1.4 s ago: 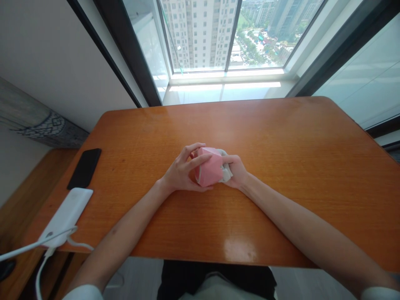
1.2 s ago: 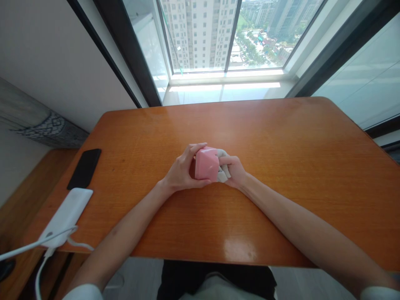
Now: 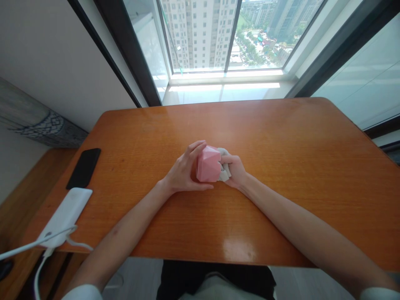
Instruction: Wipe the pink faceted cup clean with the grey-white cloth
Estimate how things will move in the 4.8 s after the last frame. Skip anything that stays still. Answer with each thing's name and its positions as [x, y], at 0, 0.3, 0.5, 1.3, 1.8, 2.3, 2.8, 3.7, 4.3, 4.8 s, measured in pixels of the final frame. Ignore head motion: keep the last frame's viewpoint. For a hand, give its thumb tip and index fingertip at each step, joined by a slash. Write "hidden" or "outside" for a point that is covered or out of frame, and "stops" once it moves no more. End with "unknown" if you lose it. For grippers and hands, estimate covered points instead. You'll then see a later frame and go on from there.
left hand: [212, 190]/[208, 146] [211, 188]/[208, 149] [212, 189]/[204, 142] [212, 189]/[210, 151] [212, 184]/[204, 146] [206, 184]/[212, 162] [212, 191]/[211, 157] [215, 186]/[205, 150] [207, 188]/[210, 156] [211, 189]/[207, 152]

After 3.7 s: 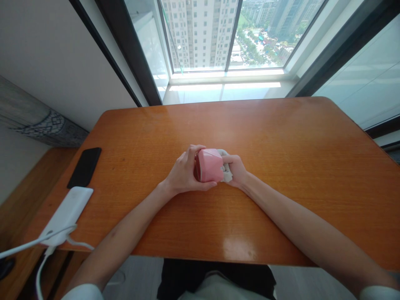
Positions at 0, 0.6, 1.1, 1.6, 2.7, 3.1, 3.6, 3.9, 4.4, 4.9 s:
left hand: [215, 185]/[205, 149] [207, 188]/[210, 155] [212, 189]/[208, 151] [213, 179]/[201, 152] [211, 187]/[211, 152] [215, 186]/[207, 148] [209, 175]/[203, 148] [211, 187]/[212, 150] [215, 185]/[208, 149] [214, 179]/[203, 150]

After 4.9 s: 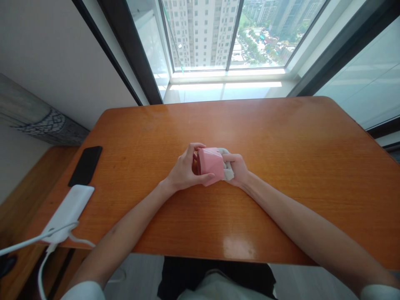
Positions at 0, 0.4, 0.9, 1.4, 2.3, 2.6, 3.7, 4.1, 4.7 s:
pink faceted cup: [211, 166] [213, 163] [212, 164] [212, 163] [211, 165] [213, 161] [208, 169] [204, 167] [198, 161]
grey-white cloth: [227, 167] [231, 165] [229, 167] [228, 165] [227, 166] [230, 165] [225, 169] [222, 166] [214, 171]
left hand: [215, 178]/[204, 149] [212, 186]/[215, 154] [216, 183]/[211, 149] [213, 182]/[207, 141] [213, 176]/[203, 148] [214, 190]/[208, 142] [212, 192]/[209, 153] [210, 188]/[205, 150] [196, 160]/[204, 147]
right hand: [217, 161]/[213, 157] [218, 157]/[216, 153] [218, 159]/[216, 157] [219, 160]/[218, 158] [217, 162]/[212, 159] [219, 158]/[215, 154] [214, 169]/[207, 162] [214, 177]/[216, 177] [206, 168]/[209, 173]

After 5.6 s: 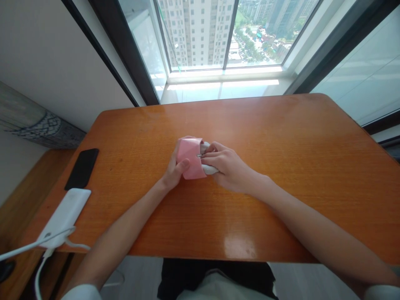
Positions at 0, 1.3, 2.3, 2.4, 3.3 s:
pink faceted cup: [191, 158] [210, 172] hidden hidden [192, 172]
grey-white cloth: [208, 163] [245, 117] [189, 152] [187, 154] [195, 151]
left hand: [187, 161]/[194, 142] [207, 179]/[211, 178] unknown
right hand: [212, 169]/[205, 176] [246, 123]/[243, 117] [196, 172]/[179, 147] [196, 174]/[177, 152] [196, 168]/[189, 138]

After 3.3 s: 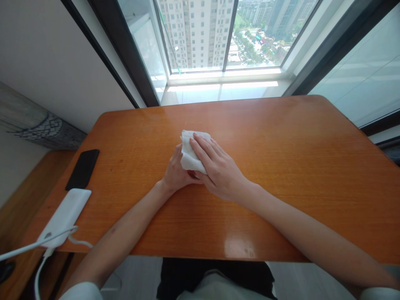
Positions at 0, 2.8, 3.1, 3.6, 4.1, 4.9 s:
pink faceted cup: [192, 172] [196, 178] [199, 169] hidden hidden [200, 168]
grey-white cloth: [194, 152] [198, 164] [207, 153] [205, 156] [200, 162] [208, 150]
left hand: [205, 178]/[195, 149] [198, 169]/[200, 165] [192, 165]/[205, 162] unknown
right hand: [195, 169]/[188, 139] [193, 171]/[186, 155] [201, 161]/[199, 146] [198, 164]/[181, 164] [194, 170]/[181, 164] [205, 156]/[199, 147]

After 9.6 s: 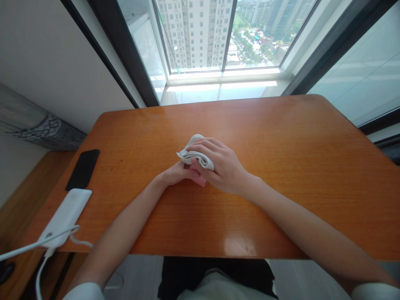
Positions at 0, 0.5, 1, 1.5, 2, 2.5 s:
pink faceted cup: [199, 174] [205, 166] [200, 171] [201, 169] [201, 167] [204, 166]
grey-white cloth: [196, 154] [197, 153] [197, 151] [199, 159] [204, 146] [211, 147]
left hand: [202, 174]/[206, 164] [198, 174]/[210, 156] [199, 173]/[207, 158] [201, 167]/[204, 154] [200, 171]/[209, 154] [199, 174]/[207, 154]

